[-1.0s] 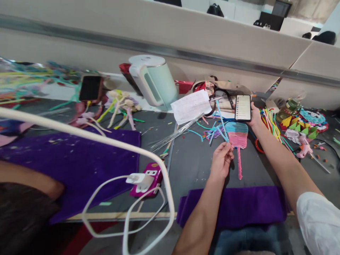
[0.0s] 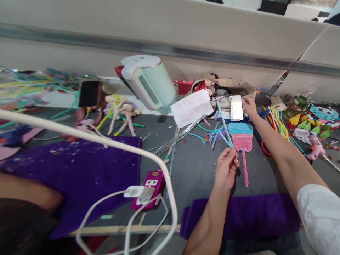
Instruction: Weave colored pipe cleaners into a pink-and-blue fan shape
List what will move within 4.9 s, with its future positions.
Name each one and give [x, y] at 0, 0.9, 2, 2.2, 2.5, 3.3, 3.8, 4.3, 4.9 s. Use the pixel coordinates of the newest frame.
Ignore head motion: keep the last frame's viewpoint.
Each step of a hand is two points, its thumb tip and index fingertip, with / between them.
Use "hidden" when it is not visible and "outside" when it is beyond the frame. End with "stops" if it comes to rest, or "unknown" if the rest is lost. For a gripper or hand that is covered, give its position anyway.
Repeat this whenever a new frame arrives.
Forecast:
light blue pipe cleaner on thin wire: [225, 126] [226, 127] [228, 130] [227, 130] [226, 127] [243, 126] [246, 120] [244, 124] [242, 123]
left hand: [237, 150]/[236, 152] [237, 150]/[235, 151] [237, 150]/[235, 152] [237, 149]/[235, 151] [238, 148]/[236, 150] [246, 151]/[244, 153] [243, 152]/[242, 152] stops

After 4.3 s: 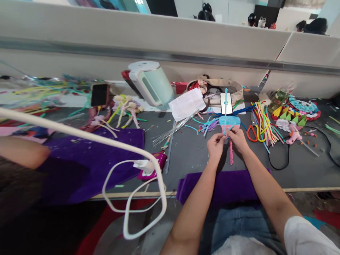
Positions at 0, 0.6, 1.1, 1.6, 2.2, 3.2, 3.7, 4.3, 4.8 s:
light blue pipe cleaner on thin wire: [226, 113] [224, 113] [201, 128] [200, 130] [199, 131] [197, 133] stops
left hand: [226, 137]/[225, 137] [227, 136]/[225, 136] [221, 133]/[219, 136] [221, 133]/[220, 134] [220, 133]/[219, 134] [220, 132]/[219, 134] stops
right hand: [226, 131]/[229, 136] [225, 131]/[230, 136] [223, 135]/[224, 138] [224, 135]/[225, 137] [223, 134]/[223, 137] [222, 133]/[222, 136] [230, 126]/[227, 123] [228, 118]/[228, 114] [228, 110]/[229, 106]

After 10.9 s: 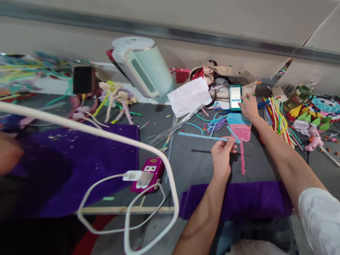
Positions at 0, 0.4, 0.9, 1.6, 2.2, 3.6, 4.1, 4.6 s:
light blue pipe cleaner on thin wire: [208, 137] [209, 138] [210, 137] [209, 137] [208, 135] [206, 122] stops
left hand: [234, 138]/[232, 140] [235, 138]/[231, 139] [236, 138]/[233, 139] [235, 137]/[231, 138] [234, 134]/[230, 135] [221, 120]/[223, 128] stops
right hand: [239, 104]/[240, 98] [249, 107]/[246, 101] [241, 105]/[238, 100] [256, 104]/[252, 99] [251, 123]/[246, 119] [238, 110]/[233, 110] [212, 99]/[209, 101] [214, 101]/[211, 102]

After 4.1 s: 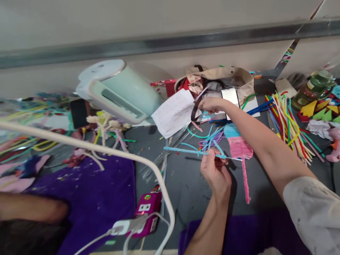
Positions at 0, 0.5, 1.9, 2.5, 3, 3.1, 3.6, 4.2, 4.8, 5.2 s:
light blue pipe cleaner on thin wire: [197, 152] [198, 152] [200, 151] [199, 151] [201, 149] [200, 148] [202, 142] [205, 143] [207, 140] [210, 134]
left hand: [211, 149]/[218, 156] [212, 148]/[218, 155] [213, 150]/[221, 158] [215, 150]/[222, 156] [218, 147]/[224, 153] [218, 147]/[225, 151] [226, 142]/[230, 143] [237, 145]/[237, 147] [233, 145]/[233, 145] [231, 145]/[230, 148]
right hand: [204, 112]/[202, 114] [209, 112]/[205, 114] [242, 92]/[235, 88] [246, 104]/[237, 101] [256, 103]/[247, 99] [256, 110]/[248, 107] [246, 143]/[243, 138] [242, 148]/[240, 148] [240, 147]/[242, 148] [237, 150]/[238, 150]

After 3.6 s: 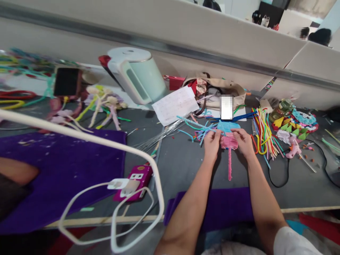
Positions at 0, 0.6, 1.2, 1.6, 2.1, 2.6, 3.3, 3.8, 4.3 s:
light blue pipe cleaner on thin wire: [202, 127] [204, 128] [206, 126] [210, 122] [208, 122] [208, 122] [214, 122] [215, 119] [216, 118]
left hand: [221, 129]/[222, 133] [228, 132]/[227, 135] [225, 131]/[224, 134] [224, 131]/[221, 135] [223, 131]/[220, 136] [224, 131]/[221, 135] [227, 135]/[222, 138] stops
right hand: [234, 132]/[231, 131] [230, 136]/[229, 137] [229, 135]/[230, 137] [227, 137]/[226, 138] stops

